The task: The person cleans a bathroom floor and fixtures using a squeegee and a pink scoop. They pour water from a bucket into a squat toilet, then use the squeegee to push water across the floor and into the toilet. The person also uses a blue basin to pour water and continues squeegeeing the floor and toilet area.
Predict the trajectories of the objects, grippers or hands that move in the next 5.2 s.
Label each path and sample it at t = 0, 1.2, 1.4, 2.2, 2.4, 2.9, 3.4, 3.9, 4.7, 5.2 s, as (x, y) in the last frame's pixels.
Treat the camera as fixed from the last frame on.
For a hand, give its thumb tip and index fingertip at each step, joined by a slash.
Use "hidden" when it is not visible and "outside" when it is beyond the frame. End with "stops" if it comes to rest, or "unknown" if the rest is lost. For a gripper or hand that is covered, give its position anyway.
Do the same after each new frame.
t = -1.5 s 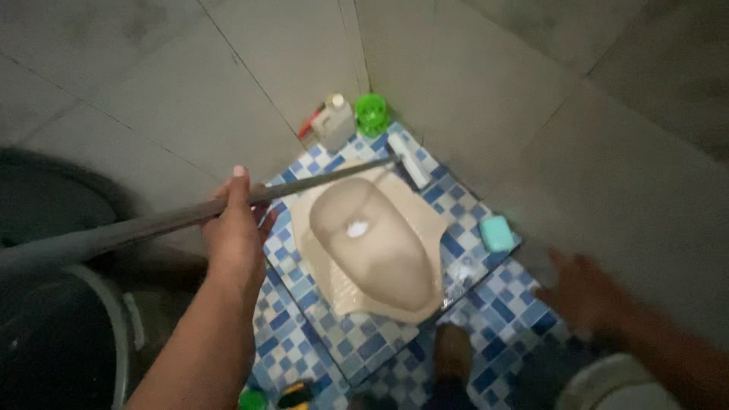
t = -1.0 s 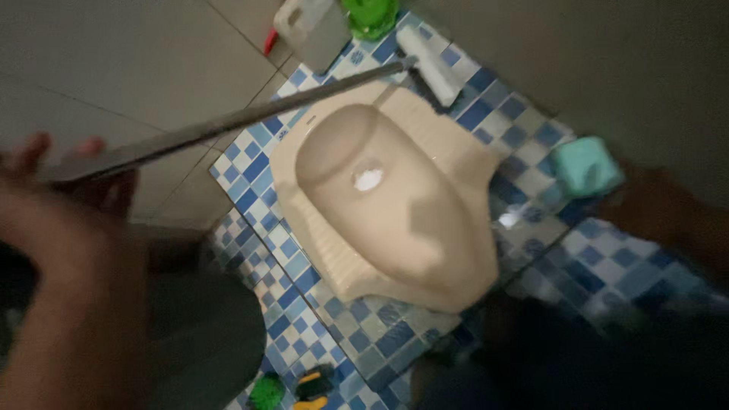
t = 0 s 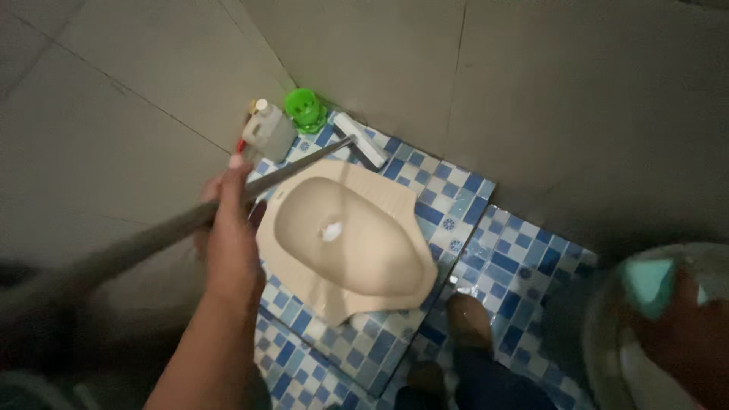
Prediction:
long-handled floor brush with white squeegee head: (260, 186) (567, 341) (575, 354) (383, 269) (411, 319) (427, 346) (322, 273) (466, 334) (373, 309) outside
turquoise soap box: (652, 285) hidden hidden (666, 405) stops
left hand: (230, 161)/(251, 167) outside/(590, 329) outside/(601, 360) (446, 331)/(441, 283) (469, 396)/(468, 347) outside/(474, 374) (391, 321)/(391, 289) (503, 398)/(515, 365) (417, 360)/(416, 331) outside
right hand: (635, 338)/(696, 306) outside outside outside outside outside outside/(394, 409) outside outside outside

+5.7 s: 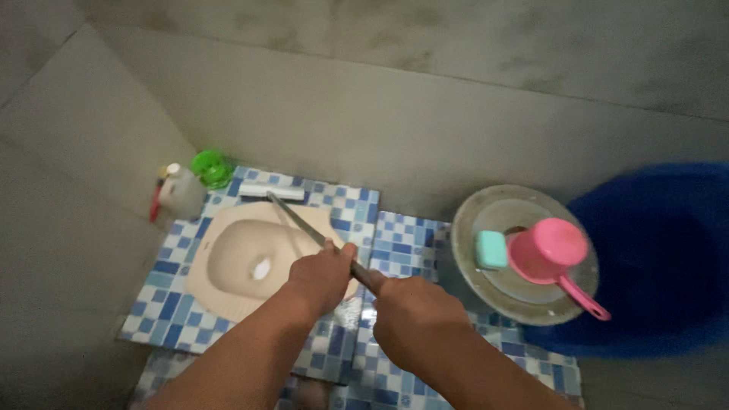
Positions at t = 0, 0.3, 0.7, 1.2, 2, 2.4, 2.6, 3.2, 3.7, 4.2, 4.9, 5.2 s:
long-handled floor brush with white squeegee head: (319, 238) (307, 237) (346, 228) (318, 217) (309, 229) (325, 241) (367, 247) (350, 241) (361, 253) (363, 240) (300, 230) (338, 230)
left hand: (347, 271)/(346, 258) (345, 264)/(344, 257) (383, 268)/(390, 257) (354, 251)/(355, 243) (343, 266)/(344, 258) (360, 274)/(362, 265) (397, 285)/(404, 267) (383, 275)/(386, 260) (406, 296)/(401, 275) (407, 280)/(403, 261) (350, 263)/(342, 251) (377, 266)/(372, 254)
right hand: (390, 313)/(376, 286) (382, 305)/(378, 285) (431, 300)/(424, 278) (382, 286)/(383, 274) (370, 292)/(367, 274) (397, 316)/(403, 305) (451, 322)/(448, 294) (426, 313)/(418, 285) (447, 329)/(443, 306) (453, 313)/(440, 286) (390, 279)/(376, 257) (431, 303)/(402, 271)

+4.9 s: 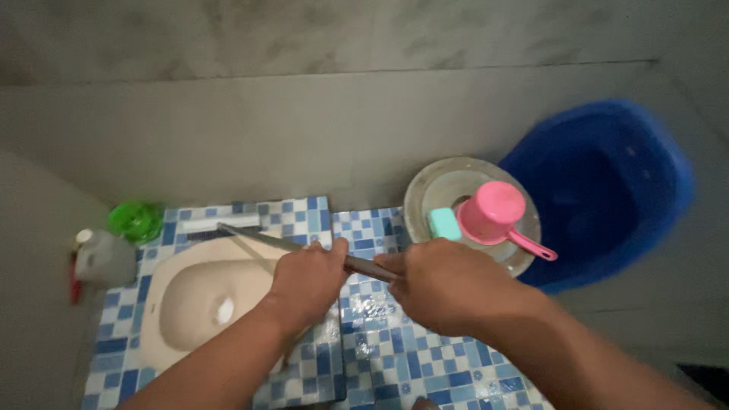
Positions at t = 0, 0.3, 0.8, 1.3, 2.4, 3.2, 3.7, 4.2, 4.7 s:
long-handled floor brush with white squeegee head: (290, 246) (330, 238) (399, 247) (395, 268) (415, 243) (476, 296) (440, 260) (452, 286) (445, 252)
left hand: (348, 269)/(337, 257) (376, 267)/(368, 256) (440, 280)/(440, 259) (435, 304)/(429, 283) (443, 273)/(433, 251) (500, 323)/(490, 302) (485, 297)/(459, 263) (504, 323)/(472, 292) (497, 297)/(464, 257)
right hand: (398, 287)/(377, 263) (443, 304)/(406, 273) (525, 325)/(502, 292) (526, 374)/(476, 319) (540, 317)/(499, 288) (643, 406)/(581, 352) (554, 325)/(525, 301) (582, 370)/(559, 343) (556, 326)/(527, 302)

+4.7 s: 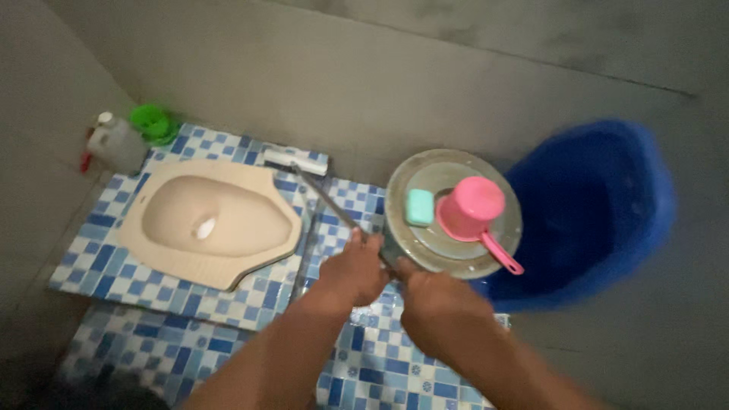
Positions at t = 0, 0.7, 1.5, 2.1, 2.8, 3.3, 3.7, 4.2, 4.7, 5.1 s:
long-handled floor brush with white squeegee head: (349, 222) (364, 248) (337, 231) (398, 266) (311, 160) (290, 171) (302, 170) (352, 227) (424, 328) (404, 366)
left hand: (392, 277)/(377, 238) (416, 281)/(400, 264) (375, 272)/(365, 254) (442, 296)/(429, 281) (343, 202)/(337, 190) (331, 207)/(325, 194) (342, 212)/(340, 198) (398, 268)/(387, 257) (466, 333)/(454, 329) (484, 356)/(462, 333)
right hand: (419, 300)/(406, 278) (491, 323)/(437, 281) (421, 306)/(398, 275) (535, 351)/(509, 327) (376, 221)/(347, 187) (370, 219)/(358, 207) (381, 225)/(364, 205) (456, 309)/(422, 280) outside/(519, 376) outside/(569, 377)

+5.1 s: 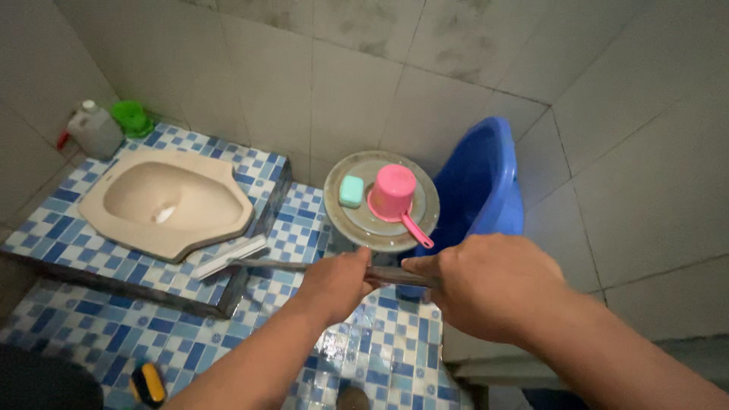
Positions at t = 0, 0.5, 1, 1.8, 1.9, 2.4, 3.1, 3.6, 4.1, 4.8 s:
long-handled floor brush with white squeegee head: (298, 266) (322, 201) (351, 133) (339, 125) (346, 115) (310, 157) (264, 248) (264, 280) (262, 252) (270, 252)
left hand: (376, 283)/(362, 265) (383, 210)/(369, 198) (407, 127)/(386, 126) (394, 122)/(379, 119) (397, 121)/(385, 114) (336, 192)/(333, 185) (300, 297)/(301, 290) (307, 311)/(305, 307) (298, 290)/(291, 282) (322, 273)/(312, 276)
right hand: (435, 296)/(412, 268) (445, 183)/(416, 177) (456, 84)/(437, 79) (449, 90)/(438, 86) (448, 94)/(443, 91) (374, 203)/(369, 200) (310, 345)/(291, 291) (317, 353)/(320, 345) (293, 341)/(285, 289) (322, 331)/(313, 301)

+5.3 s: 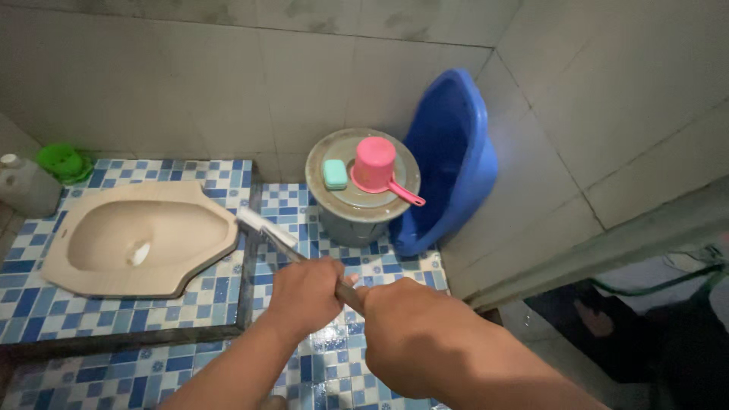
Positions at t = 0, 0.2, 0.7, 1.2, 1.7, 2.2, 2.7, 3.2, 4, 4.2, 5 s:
long-handled floor brush with white squeegee head: (300, 257) (321, 274) (193, 256) (124, 354) (43, 331) outside outside outside outside stops
left hand: (353, 279)/(338, 285) (373, 269)/(358, 277) (289, 244)/(261, 252) (210, 320)/(202, 310) (68, 322)/(60, 334) outside outside outside outside outside outside
right hand: (401, 338)/(385, 329) (430, 295)/(389, 287) (347, 294)/(324, 258) (266, 294)/(209, 300) (111, 292)/outside (146, 337)/(38, 358) outside outside outside outside outside

